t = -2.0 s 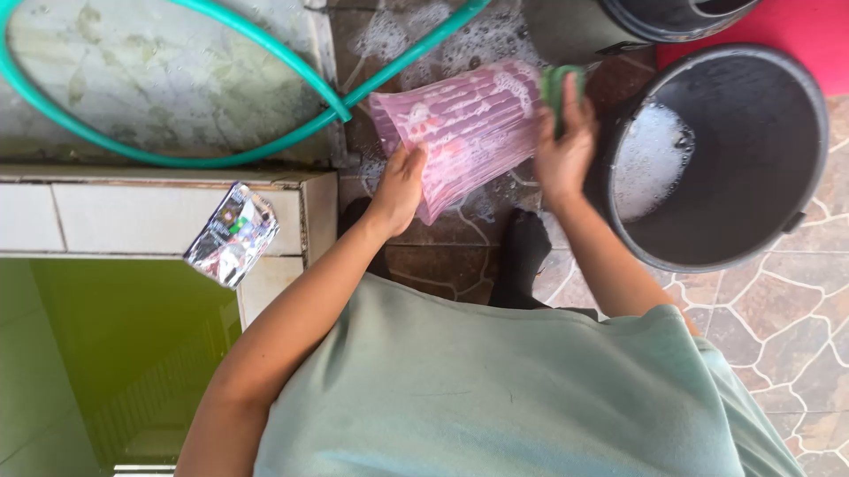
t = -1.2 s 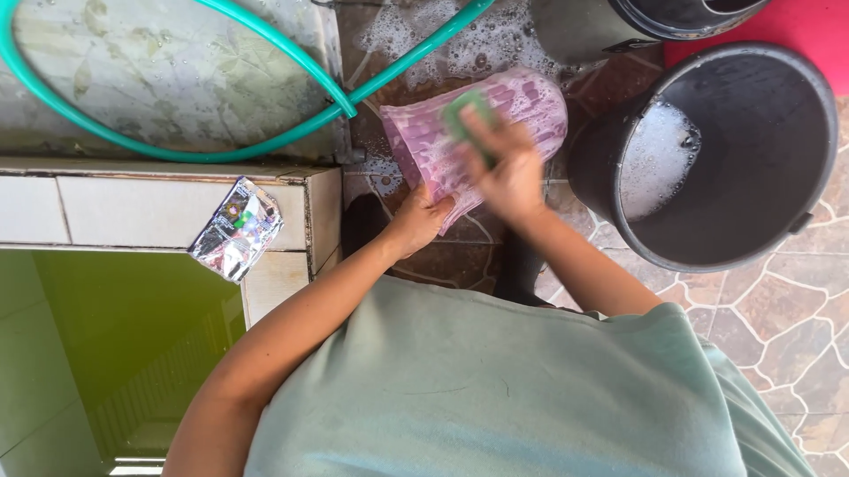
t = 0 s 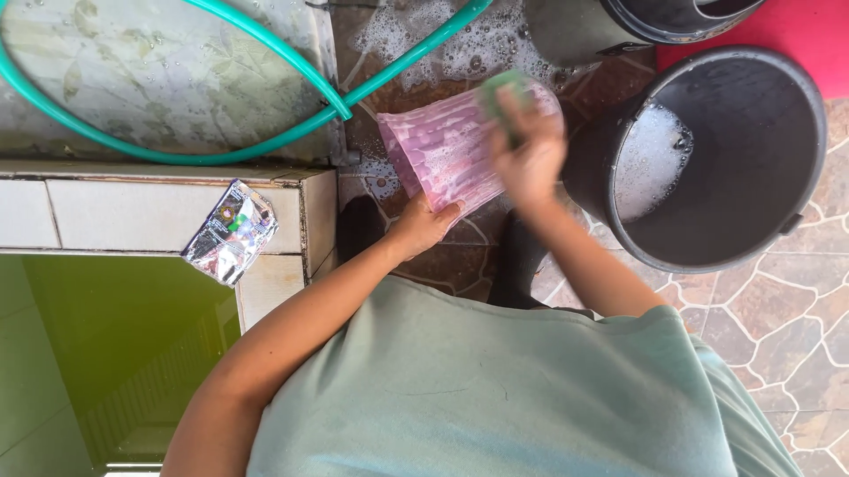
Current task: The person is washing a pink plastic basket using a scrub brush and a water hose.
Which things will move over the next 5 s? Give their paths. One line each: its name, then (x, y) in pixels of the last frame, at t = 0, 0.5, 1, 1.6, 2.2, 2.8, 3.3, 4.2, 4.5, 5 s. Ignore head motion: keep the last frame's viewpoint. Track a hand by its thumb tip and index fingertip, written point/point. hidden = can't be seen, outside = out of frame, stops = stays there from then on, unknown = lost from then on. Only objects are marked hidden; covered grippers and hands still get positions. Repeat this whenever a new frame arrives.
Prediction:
pink plastic basket: (464, 143) (462, 145) (450, 150) (469, 148) (437, 146) (442, 146) (471, 164) (449, 121) (461, 116) (460, 86)
green scrub brush: (508, 106) (493, 110) (559, 110) (604, 111) (552, 132) (542, 117) (461, 134) (542, 127) (561, 88) (579, 106)
left hand: (462, 203)/(463, 189) (454, 185)/(456, 167) (372, 145)/(395, 158) (363, 138)/(380, 156) (358, 141)/(357, 166) (360, 143)/(364, 156) (454, 183)/(439, 173) (474, 193)/(459, 191) (490, 206)/(489, 191) (468, 182)/(476, 170)
right hand: (497, 120)/(500, 87) (489, 130)/(487, 94) (557, 107)/(578, 72) (614, 109)/(624, 61) (548, 143)/(568, 99) (530, 136)/(545, 90) (451, 150)/(467, 101) (539, 119)/(565, 84) (571, 82)/(590, 38) (578, 106)/(603, 58)

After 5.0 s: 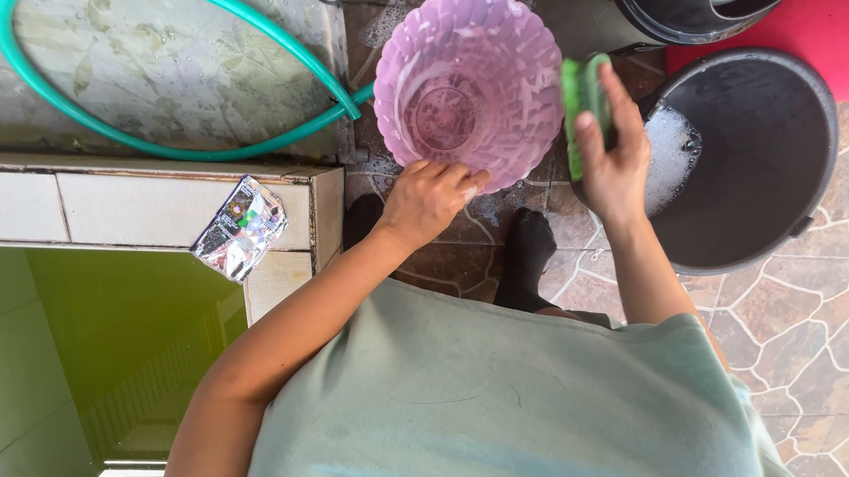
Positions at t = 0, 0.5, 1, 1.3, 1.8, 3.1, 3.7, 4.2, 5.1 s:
green scrub brush: (586, 114) (527, 179) (527, 178) (512, 196) (519, 180) (552, 146) (527, 185) (553, 145) (572, 114)
left hand: (475, 188)/(483, 176) (461, 186)/(469, 175) (461, 187)/(463, 184) (461, 182)/(464, 178) (461, 180)/(458, 181) (470, 187)/(479, 181) (461, 186)/(460, 189) (464, 180)/(468, 180) (458, 183)/(455, 182)
right hand: (586, 114)/(611, 67) (516, 204)/(517, 157) (519, 200)/(518, 156) (506, 216)/(504, 170) (512, 203)/(512, 159) (540, 172)/(542, 126) (519, 206)/(517, 158) (539, 170)/(537, 125) (558, 143)/(564, 100)

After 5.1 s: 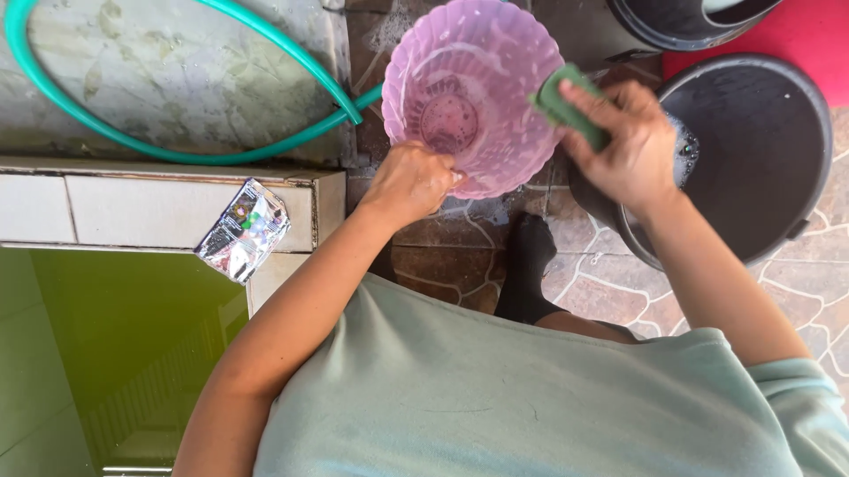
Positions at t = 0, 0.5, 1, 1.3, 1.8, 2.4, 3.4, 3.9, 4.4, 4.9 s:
pink plastic basket: (474, 98) (450, 109) (461, 97) (468, 104) (466, 89) (471, 92) (472, 98) (481, 99) (486, 95) (472, 107)
green scrub brush: (573, 107) (523, 174) (516, 190) (559, 113) (538, 146) (537, 158) (550, 147) (537, 173) (565, 142) (549, 172)
left hand: (458, 178)/(455, 177) (491, 203)/(489, 176) (465, 187)/(467, 181) (473, 186)/(459, 194) (469, 176)/(457, 184) (464, 176)/(456, 182) (473, 179)/(468, 182) (470, 181)/(468, 184) (476, 178)/(465, 182) (497, 186)/(498, 183)
right hand: (559, 136)/(564, 92) (515, 194)/(524, 141) (512, 210)/(509, 162) (545, 140)/(545, 98) (529, 174)/(527, 135) (532, 173)/(533, 134) (536, 174)/(536, 129) (535, 190)/(529, 151) (552, 170)/(550, 129) (540, 191)/(545, 145)

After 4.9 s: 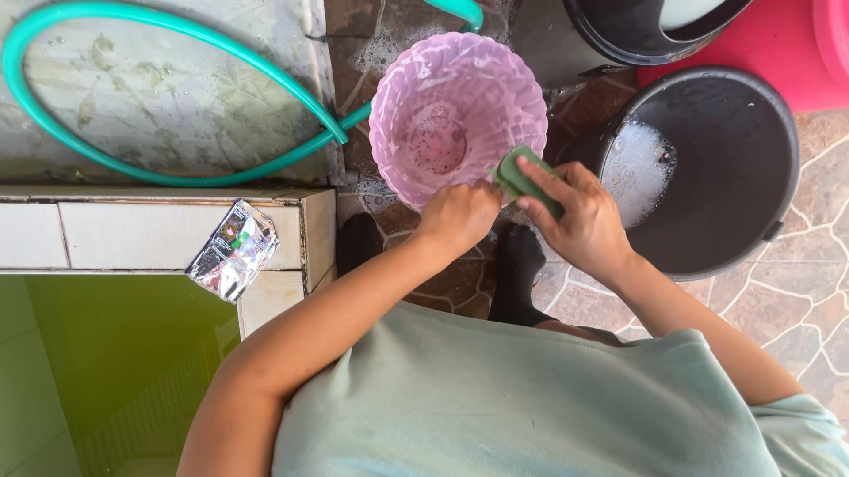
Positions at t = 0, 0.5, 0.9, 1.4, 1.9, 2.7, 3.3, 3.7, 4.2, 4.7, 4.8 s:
pink plastic basket: (458, 123) (467, 108) (463, 115) (469, 116) (464, 118) (493, 145) (510, 176) (507, 165) (489, 173) stops
green scrub brush: (531, 183) (533, 178) (534, 125) (540, 111) (529, 76) (523, 143) (460, 183) (462, 185) (441, 172) (428, 172) (429, 168)
left hand: (484, 198)/(485, 195) (476, 194)/(472, 198) (474, 192)/(469, 197) (480, 189)/(471, 196) (430, 190)/(435, 200) (421, 159)/(418, 110) (443, 173)/(465, 133) (436, 164)/(457, 109) (417, 165)/(431, 126) (412, 154)/(413, 126) (414, 162)/(413, 131)
right hand: (523, 202)/(526, 158) (527, 201)/(522, 165) (525, 152)/(519, 122) (530, 138)/(524, 105) (525, 111)/(516, 73) (517, 157)/(517, 153) (461, 181)/(464, 159) (464, 182)/(454, 155) (443, 181)/(449, 159) (428, 181)/(433, 149) (430, 166)/(435, 144)

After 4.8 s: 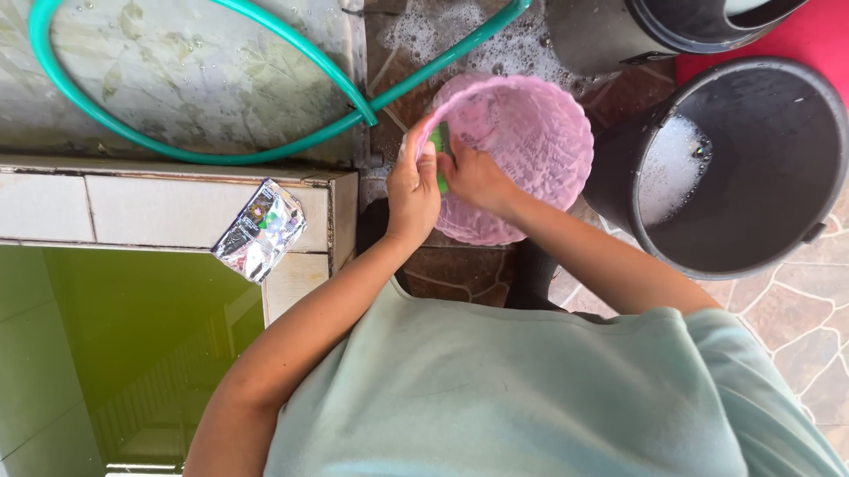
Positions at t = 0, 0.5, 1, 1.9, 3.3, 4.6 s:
pink plastic basket: (507, 158) (516, 157) (504, 139) (499, 160) (489, 173) (509, 162)
green scrub brush: (442, 156) (441, 159) (439, 162) (442, 191) (430, 191) (451, 177)
left hand: (429, 149)/(430, 118) (444, 160)/(444, 122) (423, 160)/(416, 125) (426, 159)/(420, 131) (427, 150)/(423, 125) (445, 181)/(428, 145)
right hand: (444, 155)/(449, 133) (446, 139)/(443, 140) (444, 158)/(446, 140) (433, 186)/(445, 185) (422, 187)/(441, 161) (442, 169)/(458, 152)

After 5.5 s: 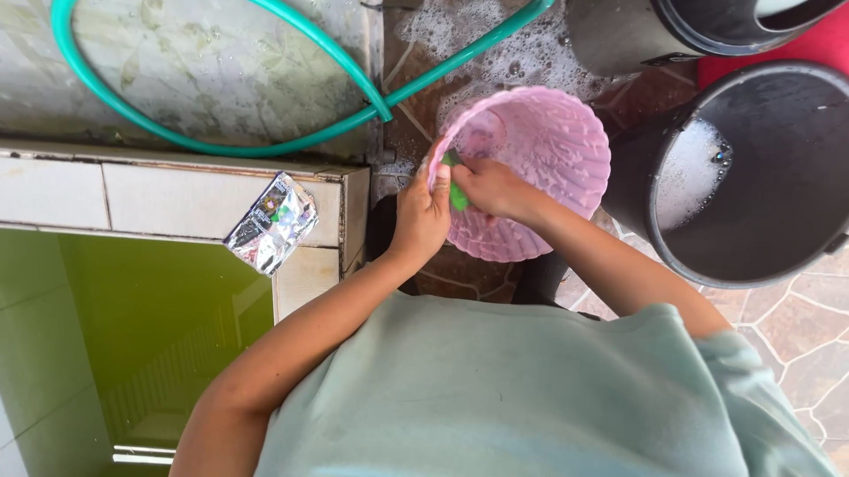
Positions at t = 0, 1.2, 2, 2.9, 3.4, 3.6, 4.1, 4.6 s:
pink plastic basket: (519, 172) (533, 182) (504, 189) (523, 177) (525, 177) (523, 169) (512, 180) (523, 174)
left hand: (446, 169)/(442, 139) (459, 184)/(460, 149) (452, 155)/(451, 127) (448, 173)/(443, 147) (452, 186)/(447, 153) (447, 182)/(441, 150) (456, 157)/(457, 127) (460, 163)/(458, 136)
right hand: (453, 165)/(460, 183) (464, 147)/(455, 168) (434, 188)/(454, 162) (454, 159)/(460, 139) (456, 160)/(463, 146) (459, 157)/(462, 137) (443, 170)/(457, 145) (443, 167)/(452, 144)

